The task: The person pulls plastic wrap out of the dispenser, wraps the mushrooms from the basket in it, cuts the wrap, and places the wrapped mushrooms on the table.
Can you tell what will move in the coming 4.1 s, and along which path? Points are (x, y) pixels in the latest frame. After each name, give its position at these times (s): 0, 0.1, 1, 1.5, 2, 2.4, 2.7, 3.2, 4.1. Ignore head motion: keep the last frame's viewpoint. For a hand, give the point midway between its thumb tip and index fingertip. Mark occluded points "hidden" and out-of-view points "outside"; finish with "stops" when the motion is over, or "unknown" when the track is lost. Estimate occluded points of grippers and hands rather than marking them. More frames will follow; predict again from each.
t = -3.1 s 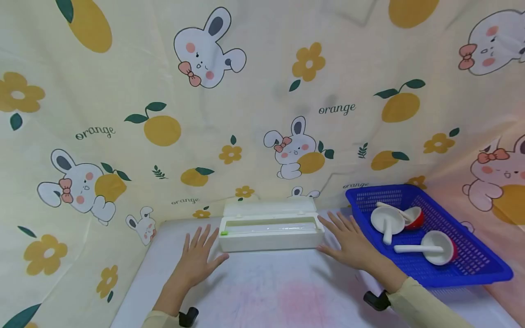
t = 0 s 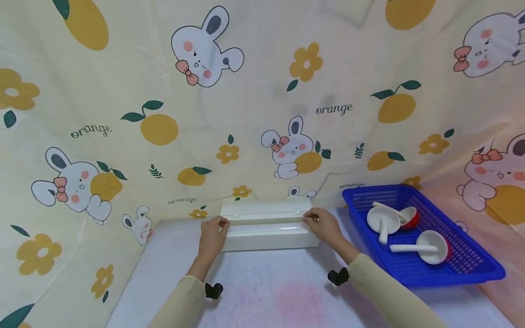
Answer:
clear plastic wrap: (267, 225) (266, 224) (267, 222) (267, 218) (267, 214) (267, 212) (266, 209) (266, 205) (266, 201)
left hand: (234, 224) (234, 224) (232, 220) (231, 213) (229, 206) (228, 200) (226, 194) (224, 186) (221, 177)
right hand: (309, 218) (309, 217) (310, 214) (311, 206) (312, 200) (313, 195) (314, 189) (316, 181) (319, 172)

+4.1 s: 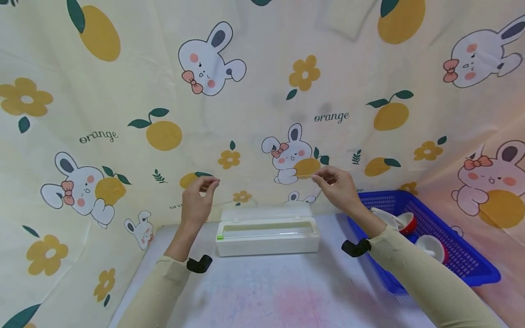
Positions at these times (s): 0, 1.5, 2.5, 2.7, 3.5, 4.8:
clear plastic wrap: (267, 205) (269, 226) (271, 271) (272, 278) (273, 283) (273, 290)
left hand: (223, 181) (218, 229) (227, 306) (228, 313) (233, 311) (235, 310)
right hand: (318, 176) (327, 217) (329, 291) (329, 298) (327, 315) (341, 280)

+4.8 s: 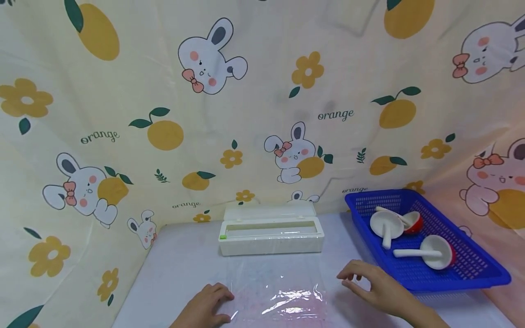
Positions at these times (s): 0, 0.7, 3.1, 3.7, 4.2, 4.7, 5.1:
red-capped toy mushroom: (432, 252) (432, 252) (433, 251) (433, 238) (406, 227) (353, 235) (317, 254)
right hand: (345, 281) (394, 245) (441, 253) (444, 240) (415, 230) (366, 236) (327, 253)

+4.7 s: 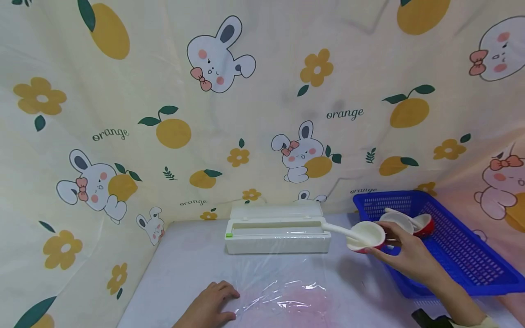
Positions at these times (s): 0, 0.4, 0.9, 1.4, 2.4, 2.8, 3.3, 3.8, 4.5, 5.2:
red-capped toy mushroom: (362, 237) (324, 255) (292, 275) (284, 279) stops
clear plastic wrap: (281, 291) (281, 291) (281, 291) (281, 291) (271, 297) (274, 294) (275, 291) (282, 294) (281, 291) (273, 278)
left hand: (244, 308) (244, 308) (244, 307) (241, 316) (246, 285) (256, 277) (258, 281) stops
right hand: (374, 238) (334, 254) (303, 272) (293, 277) (290, 274) (290, 273) (299, 276) (319, 314) (318, 301) (302, 260)

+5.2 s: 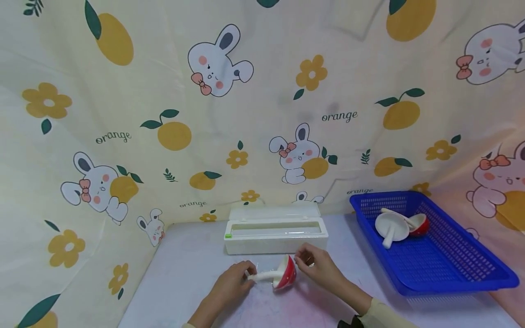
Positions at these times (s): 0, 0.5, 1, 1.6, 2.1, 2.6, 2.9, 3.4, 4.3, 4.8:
red-capped toy mushroom: (281, 274) (279, 271) (279, 265) (277, 252) (278, 248) (281, 236) (280, 226) (282, 215) (283, 205) (284, 201)
clear plastic wrap: (271, 274) (270, 270) (269, 264) (268, 252) (266, 247) (267, 239) (266, 230) (267, 222) (269, 215) (270, 213)
left hand: (260, 279) (260, 279) (257, 272) (256, 255) (258, 251) (258, 239) (256, 230) (258, 220) (259, 212) (258, 209)
right hand: (300, 259) (296, 254) (295, 261) (289, 255) (287, 249) (288, 236) (287, 227) (290, 215) (293, 206) (294, 202)

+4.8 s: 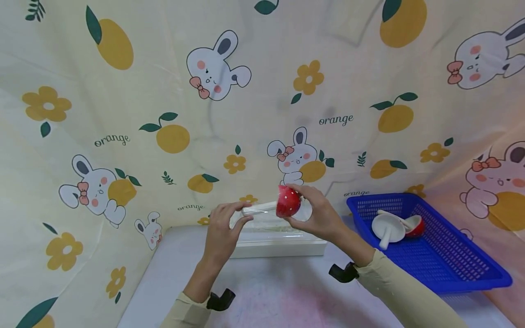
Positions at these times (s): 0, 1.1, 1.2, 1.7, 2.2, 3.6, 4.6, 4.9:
red-capped toy mushroom: (282, 203) (283, 217) (282, 221) (282, 240) (283, 271) (281, 272) (281, 263) (281, 261)
clear plastic wrap: (267, 215) (267, 225) (267, 228) (266, 242) (268, 267) (269, 267) (268, 263) (267, 262)
left hand: (256, 211) (254, 221) (254, 225) (254, 244) (259, 275) (262, 276) (264, 268) (264, 262)
right hand: (291, 204) (291, 219) (291, 222) (289, 241) (290, 271) (296, 274) (290, 262) (290, 260)

